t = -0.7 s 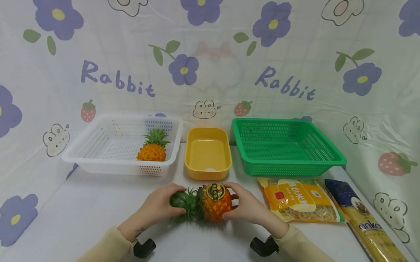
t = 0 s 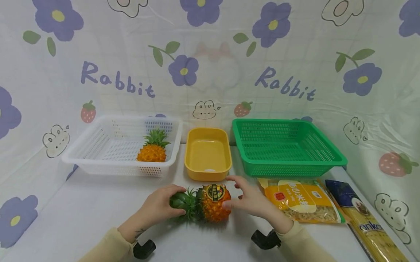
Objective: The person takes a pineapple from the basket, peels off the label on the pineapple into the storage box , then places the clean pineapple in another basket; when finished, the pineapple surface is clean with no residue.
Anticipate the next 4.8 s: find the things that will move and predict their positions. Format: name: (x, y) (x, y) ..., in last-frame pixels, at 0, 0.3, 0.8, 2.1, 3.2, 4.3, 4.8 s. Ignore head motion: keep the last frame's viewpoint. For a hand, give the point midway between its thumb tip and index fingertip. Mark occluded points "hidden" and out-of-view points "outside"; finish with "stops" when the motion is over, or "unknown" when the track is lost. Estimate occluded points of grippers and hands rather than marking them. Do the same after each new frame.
round sticker label: (215, 192) (215, 192) (214, 192) (220, 153) (211, 167) stops
left hand: (192, 195) (193, 195) (193, 195) (193, 195) (193, 195) (205, 179) (239, 191)
right hand: (225, 184) (220, 178) (215, 185) (218, 154) (258, 139) (295, 158) (296, 159)

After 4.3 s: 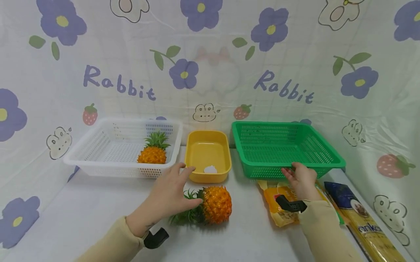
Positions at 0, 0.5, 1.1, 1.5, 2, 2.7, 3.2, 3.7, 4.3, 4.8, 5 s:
pineapple with green crown: (207, 205) (207, 205) (196, 211) (180, 220) (166, 224) (158, 224) (155, 224) (165, 223) (134, 124) (119, 131) (120, 137)
left hand: (205, 180) (238, 193) (225, 210) (204, 225) (186, 231) (181, 220) (175, 225) (180, 224) (154, 135) (140, 138) (140, 144)

